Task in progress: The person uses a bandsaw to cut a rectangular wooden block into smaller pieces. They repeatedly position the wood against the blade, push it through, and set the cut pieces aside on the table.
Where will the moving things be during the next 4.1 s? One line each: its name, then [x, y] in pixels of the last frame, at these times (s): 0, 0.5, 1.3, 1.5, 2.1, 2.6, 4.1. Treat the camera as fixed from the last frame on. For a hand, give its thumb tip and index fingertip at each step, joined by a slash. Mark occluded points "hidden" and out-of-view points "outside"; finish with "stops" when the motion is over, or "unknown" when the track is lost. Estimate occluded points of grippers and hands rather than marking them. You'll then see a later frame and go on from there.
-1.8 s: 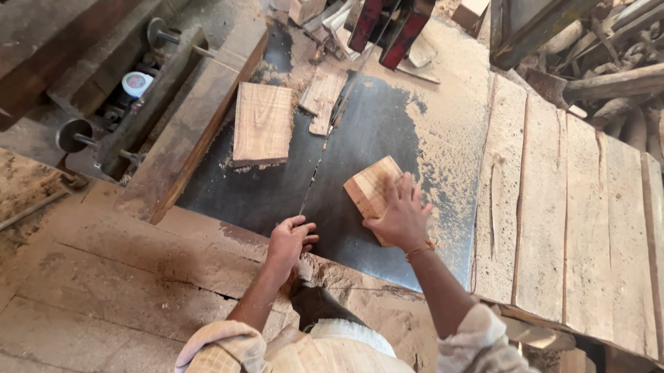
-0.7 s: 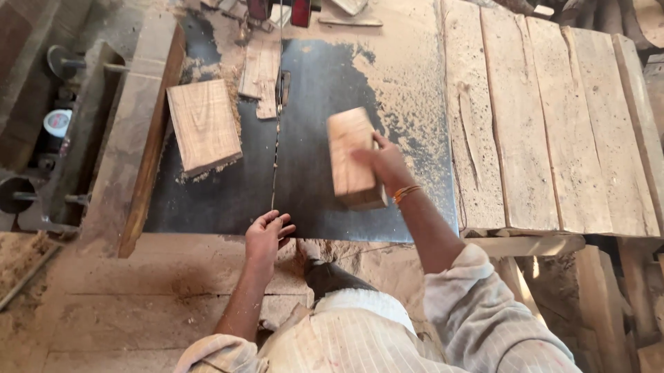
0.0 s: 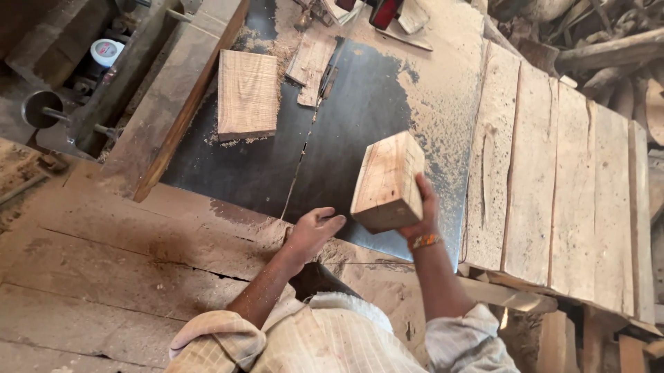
thick wooden block: [388, 181] [360, 175] [349, 151] [339, 133] [339, 126] [353, 132] [335, 108]
left hand: [343, 218]/[333, 211] [345, 212]/[313, 206] [343, 180]/[321, 170] [334, 158]/[315, 151] [344, 156]/[325, 138] [341, 174]/[322, 157] [327, 155]/[299, 129]
right hand: [418, 170]/[393, 163] [376, 201]/[402, 176] [363, 157]/[358, 146] [357, 136]/[349, 128] [369, 134]/[362, 123] [369, 153]/[375, 140] [346, 115]/[346, 111]

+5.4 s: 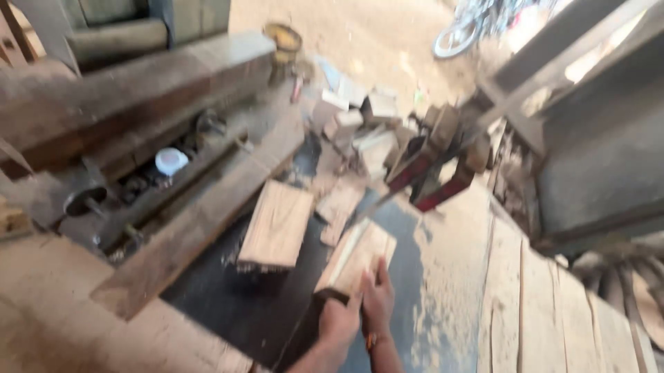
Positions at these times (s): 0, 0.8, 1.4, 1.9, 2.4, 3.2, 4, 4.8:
thick wooden block: [356, 261] [359, 254] [361, 253] [362, 251] [363, 248] [367, 243] [363, 240] [365, 236]
left hand: [363, 288]/[347, 305] [360, 282]/[352, 300] [364, 276]/[356, 296] [365, 274]/[356, 292] [367, 272]/[357, 289] [372, 265]/[360, 282] stops
right hand: [366, 266]/[381, 253] [369, 260]/[382, 248] [370, 259]/[383, 245] [371, 256]/[385, 244] [372, 252]/[386, 240] [374, 248]/[389, 237] [363, 271]/[384, 242] [363, 266]/[386, 237]

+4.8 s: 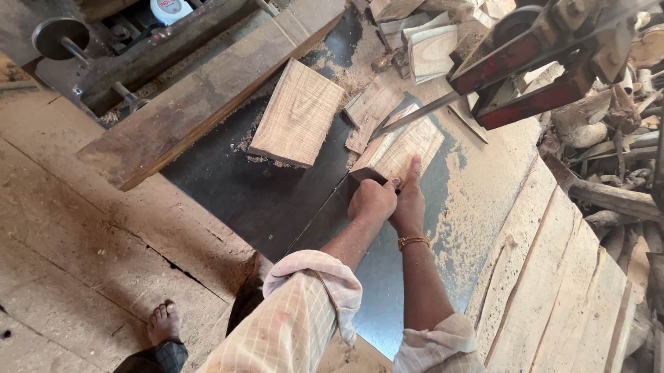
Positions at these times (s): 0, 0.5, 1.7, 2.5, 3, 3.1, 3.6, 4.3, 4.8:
thick wooden block: [399, 147] [401, 144] [408, 138] [408, 136] [410, 135] [410, 135] [411, 133] [413, 129] [414, 127]
flat rectangular wooden block: [297, 114] [297, 114] [297, 114] [300, 108] [303, 99] stops
left hand: [401, 177]/[380, 193] [402, 173]/[383, 190] [391, 174]/[379, 183] [294, 155]/[258, 150] [294, 144]/[245, 121] stops
right hand: [388, 180]/[422, 153] [390, 177]/[424, 150] [387, 177]/[432, 146] [385, 175]/[434, 144] [386, 173]/[435, 142] [386, 172]/[434, 141] [388, 171]/[436, 140] [389, 167]/[437, 136] [391, 164]/[439, 133]

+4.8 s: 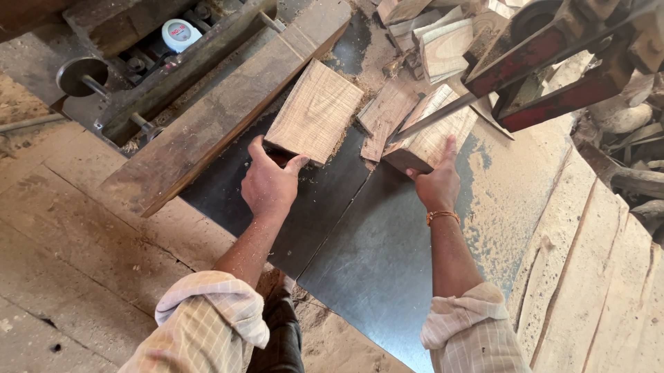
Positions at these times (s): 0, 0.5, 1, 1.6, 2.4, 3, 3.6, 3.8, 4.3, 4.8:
thick wooden block: [431, 131] [432, 128] [433, 126] [433, 124] [451, 124] [452, 186] [440, 264] [439, 262] [414, 232] [406, 196]
left hand: [306, 160]/[257, 139] [305, 159]/[256, 138] [306, 160]/[257, 139] [306, 160]/[256, 139] [292, 156]/[260, 141] [282, 179]/[256, 159] [286, 223]/[268, 201] [290, 233]/[271, 212] [406, 272]/[380, 231] [392, 223]/[373, 191]
right hand: [408, 171]/[459, 135] [410, 170]/[459, 136] [410, 169]/[460, 134] [411, 165]/[461, 130] [448, 170]/[477, 122] [440, 212]/[492, 194] [428, 290]/[468, 257] [428, 280]/[464, 249] [420, 236]/[422, 219] [418, 199]/[411, 187]

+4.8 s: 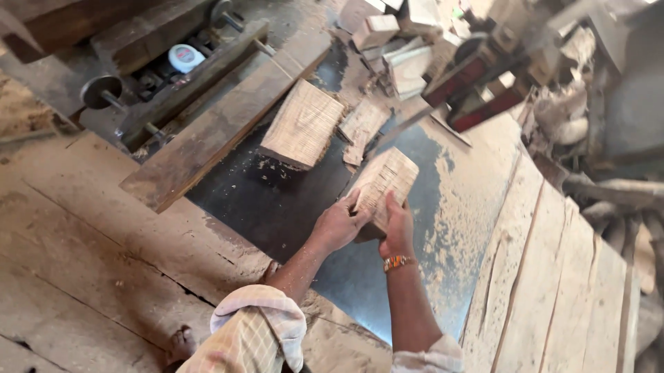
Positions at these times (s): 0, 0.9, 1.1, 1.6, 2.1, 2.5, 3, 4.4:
thick wooden block: [383, 190] [378, 181] [378, 182] [377, 182] [376, 183] [377, 183] [378, 180] [378, 173]
left hand: [372, 211]/[356, 187] [369, 205]/[353, 182] [367, 206]/[352, 183] [367, 205]/[351, 182] [366, 208]/[350, 185] [368, 207]/[351, 184] [369, 204]/[352, 181] [384, 204]/[376, 213]
right hand: [393, 191]/[387, 183] [390, 183]/[386, 176] [389, 184]/[385, 176] [389, 183]/[383, 177] [388, 186]/[382, 178] [389, 184]/[383, 177] [390, 181]/[385, 174] [392, 175]/[389, 167]

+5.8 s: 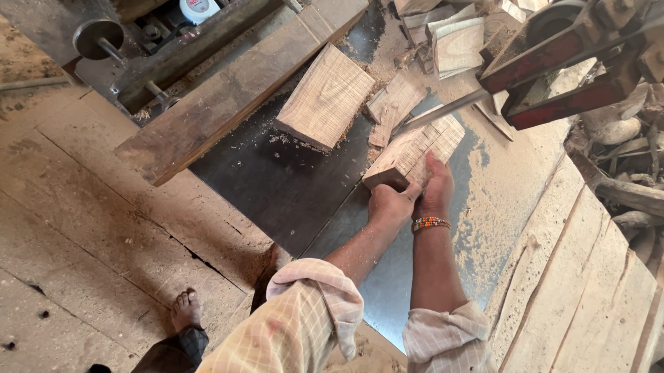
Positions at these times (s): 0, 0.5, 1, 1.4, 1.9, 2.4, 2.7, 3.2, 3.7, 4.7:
thick wooden block: [415, 150] [420, 141] [423, 137] [426, 132] [430, 129] [435, 124] [438, 120] [444, 112] [457, 141] [429, 251]
left hand: [422, 183]/[407, 194] [433, 171]/[414, 186] [436, 166]/[414, 184] [438, 162]/[419, 175] [429, 167]/[404, 173] [368, 225]/[356, 202] [365, 228]/[355, 205] [360, 228]/[353, 209] [359, 218]/[354, 204] [340, 252]/[333, 234]
right hand: [433, 154]/[428, 147] [439, 146]/[432, 142] [442, 141]/[434, 137] [447, 135]/[438, 131] [452, 125]/[444, 118] [459, 116]/[452, 109] [463, 112]/[457, 104] [466, 97]/[472, 80] [458, 112]/[464, 98] [430, 258]/[458, 234]

